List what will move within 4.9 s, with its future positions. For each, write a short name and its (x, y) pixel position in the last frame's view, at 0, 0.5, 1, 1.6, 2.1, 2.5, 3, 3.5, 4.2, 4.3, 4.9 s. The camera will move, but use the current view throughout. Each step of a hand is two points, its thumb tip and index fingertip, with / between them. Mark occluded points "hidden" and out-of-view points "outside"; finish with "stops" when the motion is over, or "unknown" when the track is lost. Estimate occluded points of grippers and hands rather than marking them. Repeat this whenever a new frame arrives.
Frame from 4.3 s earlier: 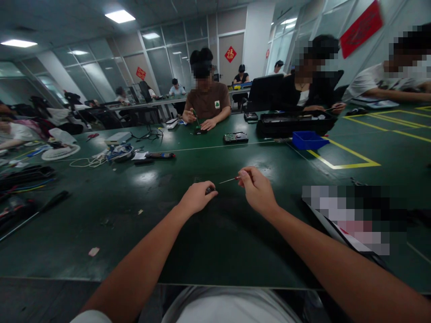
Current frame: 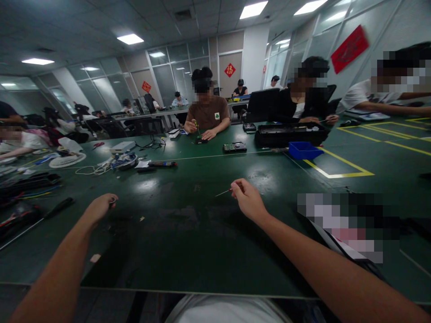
black cylindrical part with silver rim: (111, 203) (205, 190) (208, 191) (210, 192) (214, 196) (211, 192) (212, 192) (213, 193) stops
left hand: (113, 199)/(117, 201) (206, 186)/(207, 191) (213, 195)/(215, 187) (215, 197)/(217, 184) (218, 201)/(221, 188) (216, 197)/(218, 185) (217, 197)/(218, 184) (217, 198)/(219, 186) (216, 200)/(218, 188) stops
right hand: (233, 183)/(231, 188) (230, 185)/(232, 192) (235, 183)/(232, 180) (234, 183)/(233, 185) (236, 182)/(233, 183) (236, 180)/(235, 181) (243, 175)/(241, 180) (234, 181)/(232, 184) (238, 181)/(235, 184) stops

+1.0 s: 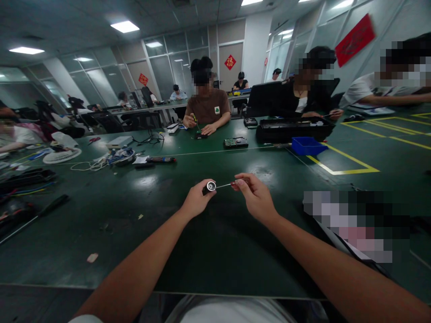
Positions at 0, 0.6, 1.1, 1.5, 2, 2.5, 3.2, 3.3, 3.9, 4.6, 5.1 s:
black cylindrical part with silver rim: (209, 188) (211, 189) (215, 193) (212, 189) (213, 189) (213, 190) (214, 192) (214, 192) (214, 192) (200, 183) hidden
left hand: (213, 192)/(215, 183) (216, 194)/(218, 181) (219, 199)/(222, 185) (217, 195)/(219, 181) (218, 194)/(219, 180) (218, 195)/(220, 182) (217, 198)/(219, 185) (217, 198)/(219, 186) (217, 198)/(219, 187) (210, 181)/(207, 184) (223, 199)/(224, 197)
right hand: (238, 180)/(234, 177) (236, 180)/(235, 182) (239, 179)/(235, 180) (239, 177)/(237, 178) (246, 171)/(243, 176) (237, 178)/(234, 180) (240, 177)/(238, 181) (240, 178)/(238, 182) (240, 177)/(239, 182) (243, 175)/(241, 179) (242, 175)/(240, 179)

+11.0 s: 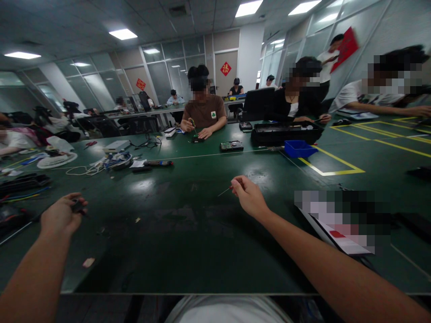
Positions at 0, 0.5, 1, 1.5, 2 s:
black cylindrical part with silver rim: (78, 207) (182, 186) (211, 194) stops
left hand: (79, 204)/(80, 197) (182, 188)/(186, 181) (212, 199)/(216, 186) stops

